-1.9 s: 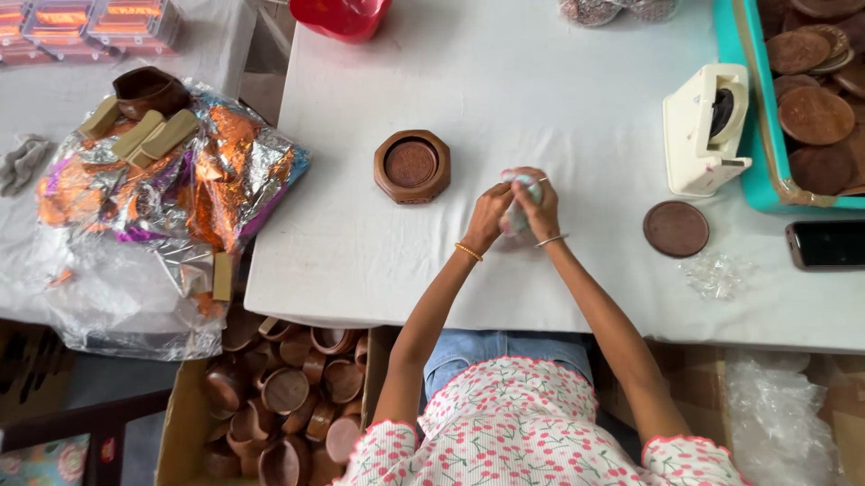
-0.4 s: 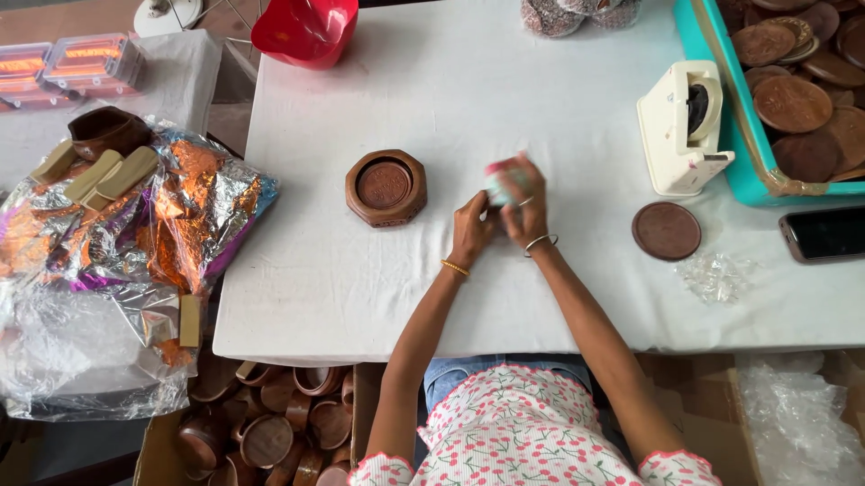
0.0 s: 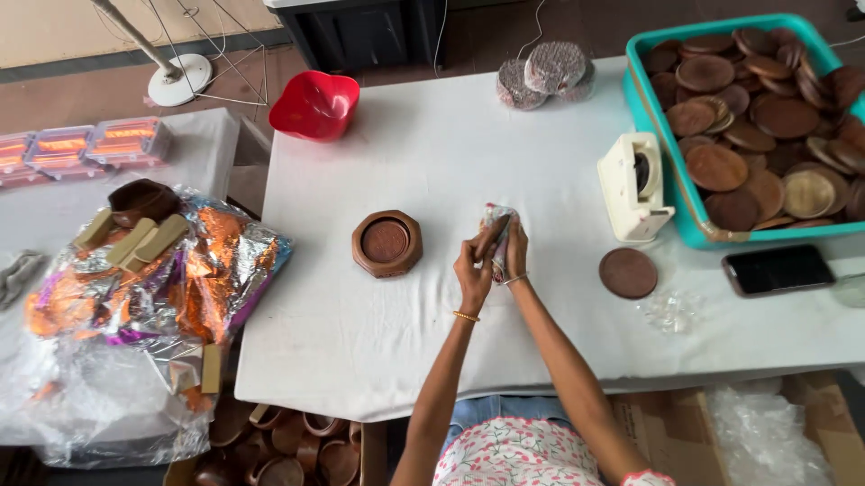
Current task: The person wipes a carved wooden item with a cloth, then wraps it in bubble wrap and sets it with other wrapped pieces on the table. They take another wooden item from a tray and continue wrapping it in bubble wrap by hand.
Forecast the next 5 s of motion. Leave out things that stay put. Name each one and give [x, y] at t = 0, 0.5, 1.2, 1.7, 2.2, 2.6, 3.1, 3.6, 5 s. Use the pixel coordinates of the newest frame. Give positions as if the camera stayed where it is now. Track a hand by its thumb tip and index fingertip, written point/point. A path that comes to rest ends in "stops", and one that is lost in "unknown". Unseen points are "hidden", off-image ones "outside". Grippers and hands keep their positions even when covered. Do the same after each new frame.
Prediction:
carved round wooden lid: [489, 238] [487, 243] [487, 255] [468, 241] [479, 259] [488, 276] [383, 241] [406, 240] [471, 226]
light blue floral cloth: [499, 232] [506, 250] [498, 249] [495, 233] [488, 254] [576, 196] [601, 188] stops
left hand: [492, 245]/[484, 242] [492, 257]/[479, 257] [500, 267]/[494, 257] [469, 254]/[470, 247] [501, 268]/[490, 288] [496, 289]/[491, 283] [401, 278]/[408, 250] [434, 289]/[411, 255] unknown
right hand: [515, 215]/[498, 211] [511, 225]/[504, 230] [498, 237]/[497, 232] [487, 255]/[487, 233] [476, 264]/[476, 251] [560, 213]/[585, 189] [601, 354]/[607, 337] [621, 392]/[633, 379] [859, 475]/outside

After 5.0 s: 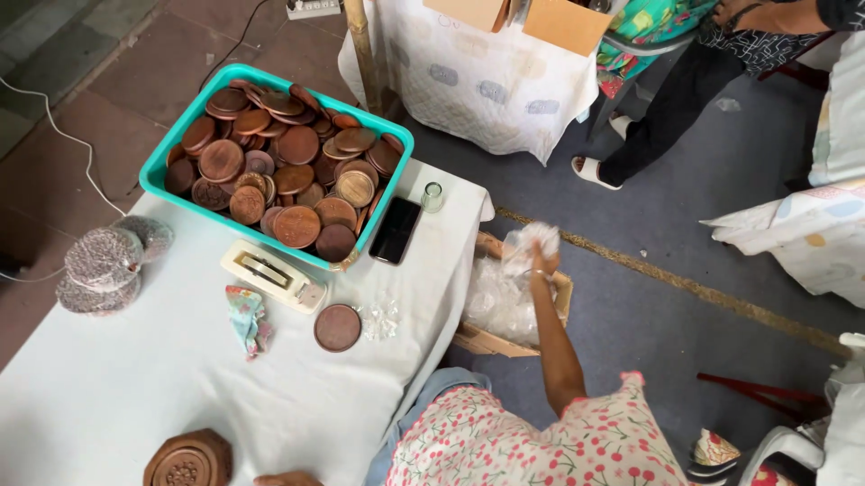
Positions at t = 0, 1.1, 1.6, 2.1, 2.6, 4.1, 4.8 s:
clear bubble wrap sheet: [530, 250] [299, 288] [276, 317] [254, 380] [231, 441] [265, 420] [271, 412]
right hand: [526, 232]/[541, 231] [319, 245]/[322, 245] [320, 273]/[327, 254] [298, 448]/[283, 436] [274, 440]/[264, 421] [244, 374]/[238, 369] [230, 403]/[215, 378]

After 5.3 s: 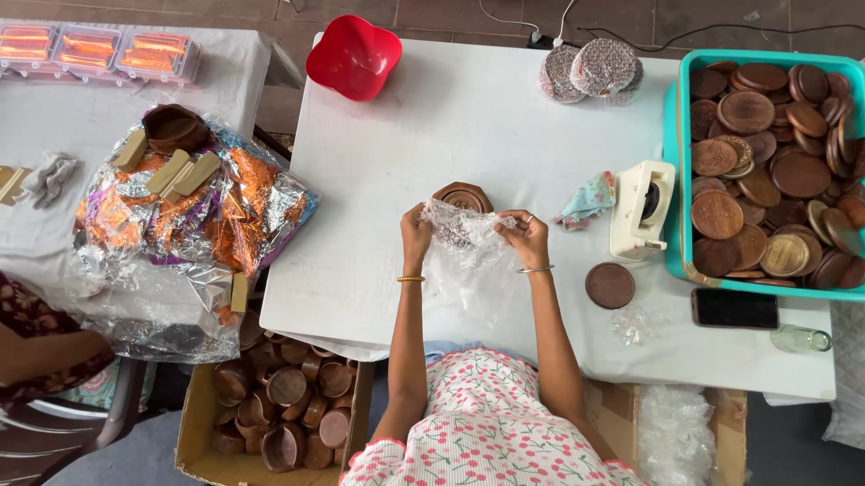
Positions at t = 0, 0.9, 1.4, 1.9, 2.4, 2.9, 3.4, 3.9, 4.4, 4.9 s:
clear bubble wrap sheet: [469, 257] [483, 241] [488, 261] [487, 260] [482, 254] [468, 259] [475, 262] [480, 265] [483, 272] [491, 283]
left hand: [429, 216]/[435, 202] [435, 226]/[434, 206] [487, 220]/[483, 218] [499, 224]/[494, 212] [459, 199]/[462, 205] [442, 202]/[443, 198] [432, 203]/[437, 201] [481, 220]/[471, 203] [489, 231]/[484, 230] [490, 235]/[487, 231]
right hand: [494, 225]/[500, 215] [530, 211]/[527, 212] [508, 217]/[511, 215] [502, 223]/[508, 224] [498, 219]/[503, 223] [482, 232]/[490, 232] [496, 225]/[500, 225] [504, 218]/[514, 212] [507, 222]/[501, 215] [502, 224]/[502, 226]

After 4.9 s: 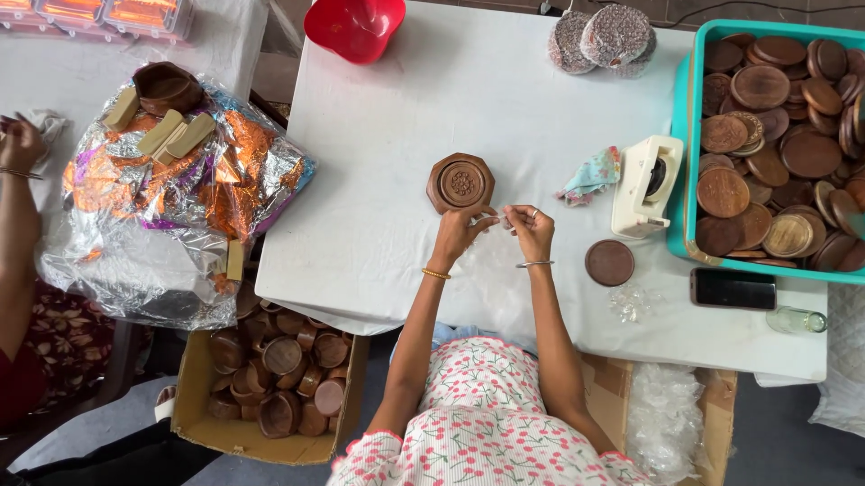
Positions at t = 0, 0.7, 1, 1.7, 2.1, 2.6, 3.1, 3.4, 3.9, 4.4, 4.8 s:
clear bubble wrap sheet: [495, 267] [507, 277] [503, 274] [504, 271] [486, 267] [489, 256] [524, 258] [544, 283] [466, 263] [469, 267] [473, 268]
left hand: [496, 219]/[492, 214] [500, 226]/[512, 221] [501, 219]/[499, 216] [490, 216]/[486, 213] [487, 216]/[476, 205] [465, 228]/[462, 217] [467, 230]/[452, 221] [466, 224]/[454, 211] [460, 229]/[457, 223] [432, 221]/[434, 219] [429, 216]/[428, 218]
right hand: [508, 208]/[508, 210] [562, 217]/[561, 221] [631, 284]/[630, 288] [610, 285]/[630, 283] [478, 222]/[487, 206] [517, 195]/[515, 206] [558, 190]/[552, 200] [527, 201]/[525, 204] [478, 257]/[482, 232] [504, 257]/[510, 254] [517, 218]/[513, 221]

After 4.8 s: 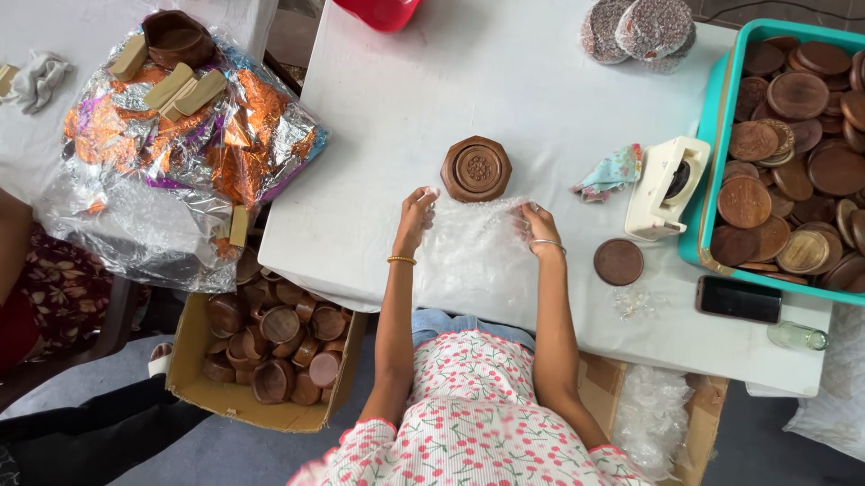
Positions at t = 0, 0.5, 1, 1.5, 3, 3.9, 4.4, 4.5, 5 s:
clear bubble wrap sheet: [473, 250] [476, 235] [478, 226] [485, 241] [494, 229] [505, 246] stops
left hand: [433, 191]/[431, 193] [425, 172]/[432, 184] [408, 178]/[415, 186] [502, 203]/[495, 174] [430, 173]/[419, 162] [510, 193]/[512, 204] [523, 191]/[525, 204] [525, 192]/[527, 205] [516, 203]/[525, 194]
right hand: [523, 202]/[519, 205] [531, 186]/[526, 198] [538, 189]/[539, 182] [509, 191]/[520, 195] [532, 184]/[539, 186] [521, 194]/[521, 188] [530, 197]/[535, 193] [532, 197]/[537, 193] [535, 186]/[536, 189]

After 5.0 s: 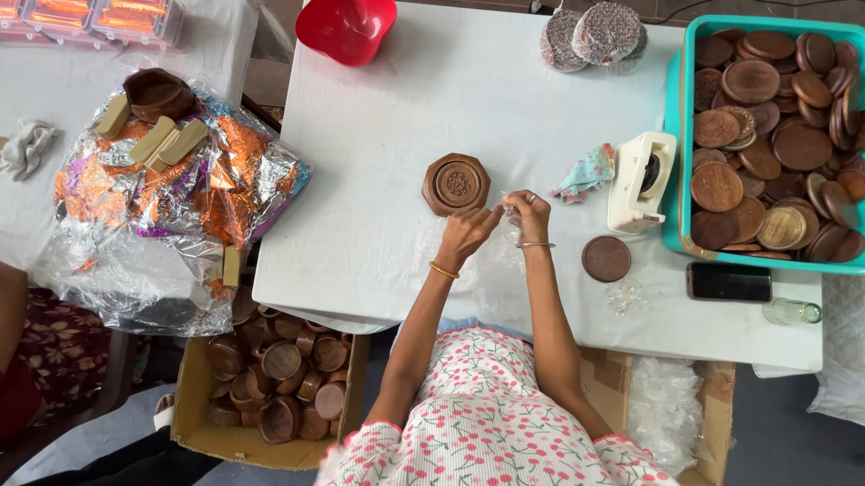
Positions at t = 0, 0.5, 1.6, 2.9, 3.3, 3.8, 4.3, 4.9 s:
clear bubble wrap sheet: [489, 259] [487, 264] [500, 266] [423, 271] [403, 279] [482, 271] [485, 265] [468, 266]
left hand: [491, 214]/[498, 205] [504, 226]/[512, 217] [477, 201]/[473, 196] [415, 204]/[422, 210] [408, 211]/[414, 205] [413, 223]/[435, 229] [509, 279]/[479, 251] [428, 236]/[427, 232]
right hand: [508, 197]/[509, 199] [529, 190]/[528, 194] [571, 223]/[567, 194] [477, 214]/[465, 214] [458, 255]/[457, 254] [494, 227]/[499, 233] [479, 230]/[497, 240] [488, 241]/[497, 233]

